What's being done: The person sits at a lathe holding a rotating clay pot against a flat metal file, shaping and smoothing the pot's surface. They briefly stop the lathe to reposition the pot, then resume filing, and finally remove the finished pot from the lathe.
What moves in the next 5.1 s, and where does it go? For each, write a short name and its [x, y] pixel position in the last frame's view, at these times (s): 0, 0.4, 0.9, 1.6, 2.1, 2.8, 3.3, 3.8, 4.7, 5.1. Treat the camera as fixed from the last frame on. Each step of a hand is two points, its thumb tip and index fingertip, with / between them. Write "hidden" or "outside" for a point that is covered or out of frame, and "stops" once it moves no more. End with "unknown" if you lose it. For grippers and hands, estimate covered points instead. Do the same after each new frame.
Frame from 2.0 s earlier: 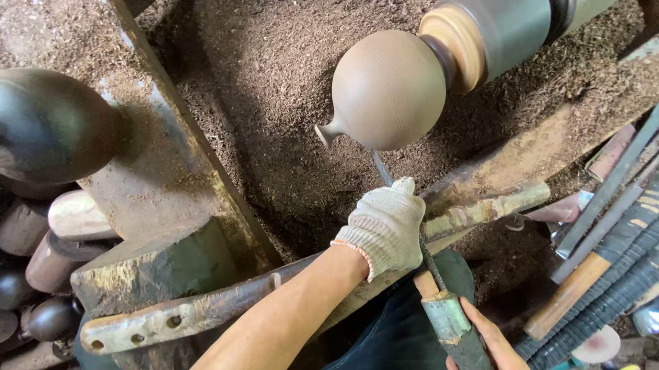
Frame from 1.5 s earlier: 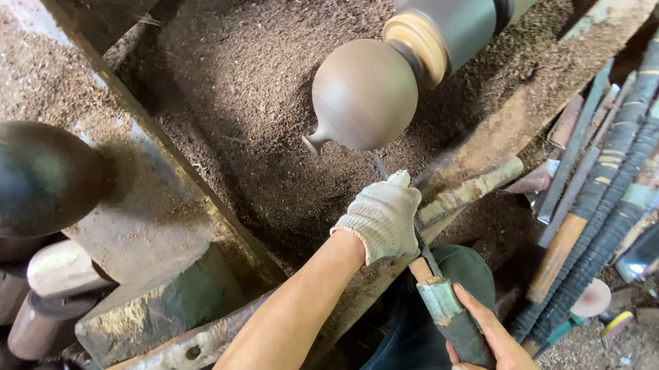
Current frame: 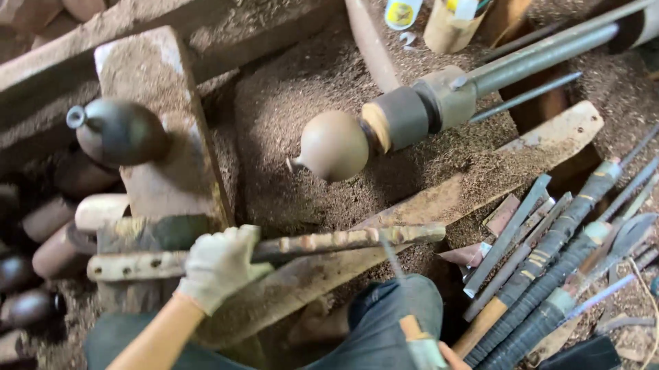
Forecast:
long turning chisel with black-wrapped handle: hidden [457, 337] [435, 291] [432, 268] [428, 273] [417, 281] [425, 278] [432, 273] [427, 290] [452, 245]
notched wooden tool-rest bar with holes: [270, 251] [286, 262] [297, 237] stops
left hand: [279, 272]/[265, 224] [286, 275]/[266, 263] [375, 227]/[380, 200] [386, 224]/[374, 207] [388, 225]/[379, 206] [386, 225]/[381, 208] [385, 222]/[380, 208] [384, 223]/[373, 211] [385, 226]/[391, 198] [391, 204]/[389, 191]

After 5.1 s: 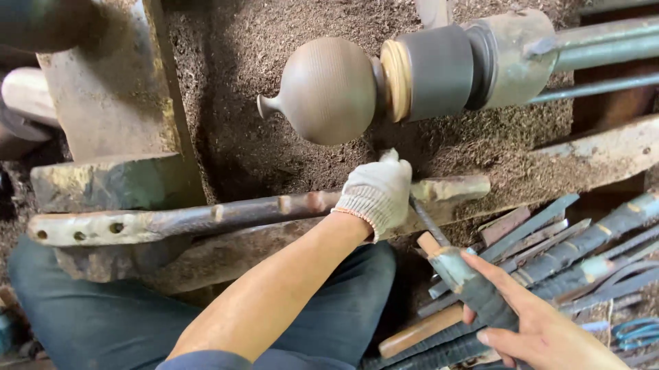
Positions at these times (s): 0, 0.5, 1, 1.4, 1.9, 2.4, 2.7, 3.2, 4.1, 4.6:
long turning chisel with black-wrapped handle: [456, 271] [462, 267] [449, 275] [444, 275] [482, 263] [490, 251] [480, 257] [470, 263] [470, 267] [465, 269]
left hand: [397, 199]/[400, 179] [404, 202]/[397, 183] [407, 207]/[401, 179] [406, 205]/[406, 179] [424, 176]/[425, 167] [420, 185]/[418, 168] [419, 188]/[418, 169] [418, 190]/[419, 165] [422, 189]/[423, 164] [422, 189]/[424, 163]
right hand: [483, 342]/[468, 263] [495, 335]/[478, 270] [471, 339]/[465, 280] [456, 333]/[454, 273] [509, 327]/[490, 262] [528, 308]/[498, 251] [509, 317]/[489, 257] [487, 320]/[474, 260] [495, 279]/[470, 278] [489, 282]/[470, 285]

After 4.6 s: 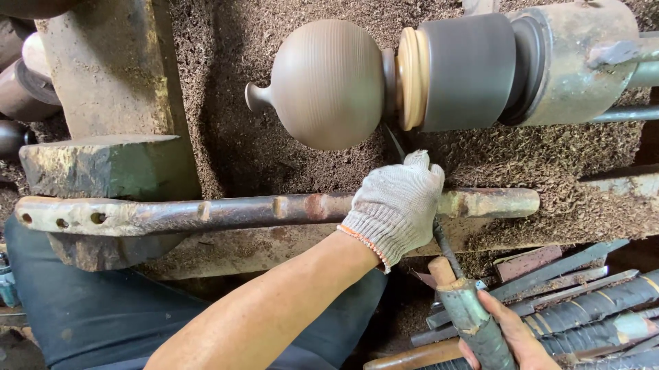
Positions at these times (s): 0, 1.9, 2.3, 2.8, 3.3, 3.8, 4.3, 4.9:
long turning chisel with black-wrapped handle: [463, 306] hidden outside outside outside outside stops
left hand: [420, 216]/[427, 185] [539, 297]/[568, 287] [439, 163]/[415, 91] [395, 194]/[413, 73] [376, 197]/[381, 81] [329, 179]/[328, 86] [339, 175]/[329, 88] [340, 188]/[338, 101]

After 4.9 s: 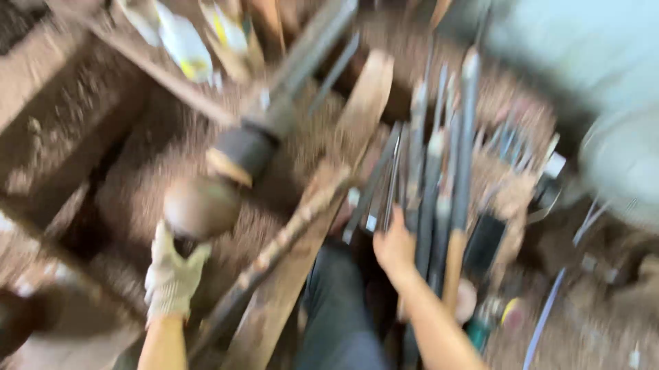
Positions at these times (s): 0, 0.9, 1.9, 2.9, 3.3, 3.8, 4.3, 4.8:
flat dark steel scraper with pointed tip: [392, 180] [397, 178] [288, 253] [254, 229] [253, 228] [252, 226] [250, 221] [260, 205]
left hand: [207, 251]/[158, 223] [189, 264]/[166, 243] [260, 223]/[267, 229] [230, 201]/[239, 202] [230, 201]/[237, 203] [227, 200]/[237, 203] [223, 197]/[235, 200] [230, 195]/[239, 195]
right hand: [382, 231]/[394, 208] [400, 218]/[403, 217] [306, 275]/[300, 263] [277, 251]/[271, 230] [274, 250]/[269, 230] [275, 249]/[269, 228] [276, 242]/[268, 222] [282, 214]/[270, 199]

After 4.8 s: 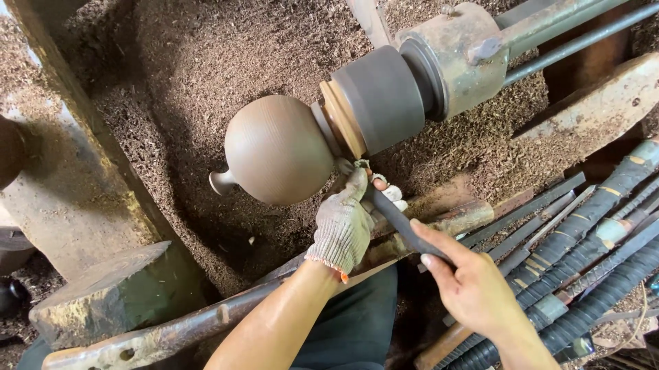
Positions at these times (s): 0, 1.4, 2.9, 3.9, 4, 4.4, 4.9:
flat dark steel scraper with pointed tip: [399, 221] [370, 239] [471, 275] [530, 201] stops
flat dark steel scraper blade: [525, 230] [525, 230] [525, 230] [545, 229] [518, 240] [415, 263] [384, 219]
left hand: [358, 167]/[369, 173] [356, 170]/[364, 181] [367, 204]/[351, 186] [456, 285]/[437, 243] [439, 284]/[414, 242] [398, 231]/[393, 205] [350, 156]/[364, 166]
right hand: [425, 259]/[417, 221] [376, 284]/[385, 249] [465, 312]/[483, 288] [497, 259]/[520, 248] [493, 268]/[499, 254] [425, 316]/[436, 286] [398, 263]/[401, 224]

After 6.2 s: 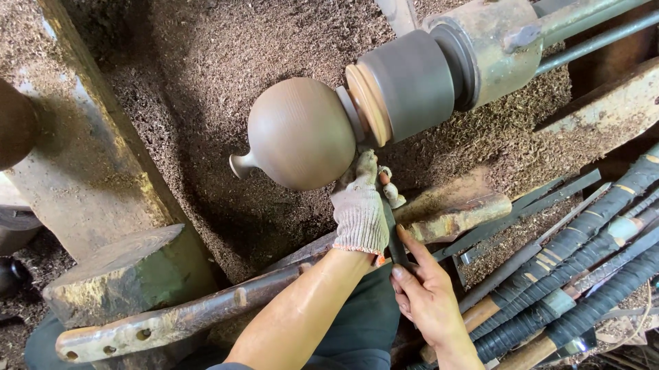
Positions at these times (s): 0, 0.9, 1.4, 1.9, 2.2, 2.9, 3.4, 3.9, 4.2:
notched wooden tool-rest bar with holes: [288, 280] [288, 280] [288, 280] [288, 280] [276, 299] [292, 282] [278, 307] stops
flat dark steel scraper blade: [391, 228] [392, 227] [392, 221] [389, 234] [387, 259] [567, 243] [539, 247] stops
long gray metal file: [510, 267] [510, 267] [510, 267] [510, 267] [510, 267] [510, 267] [510, 267] [585, 297] [602, 344]
left hand: [372, 155]/[376, 157] [371, 158]/[378, 162] [369, 157]/[377, 165] [353, 183]/[361, 184] [360, 205]/[366, 208] [296, 315]/[291, 278] [393, 298]/[387, 249] [399, 224]/[368, 157] [386, 287]/[363, 248]
right hand: [394, 271]/[401, 232] [398, 274]/[404, 237] [406, 270]/[408, 233] [422, 286]/[413, 250] [412, 300]/[407, 265] [520, 269]/[551, 264] [492, 320]/[517, 289] [521, 335]/[549, 311] outside/[523, 365]

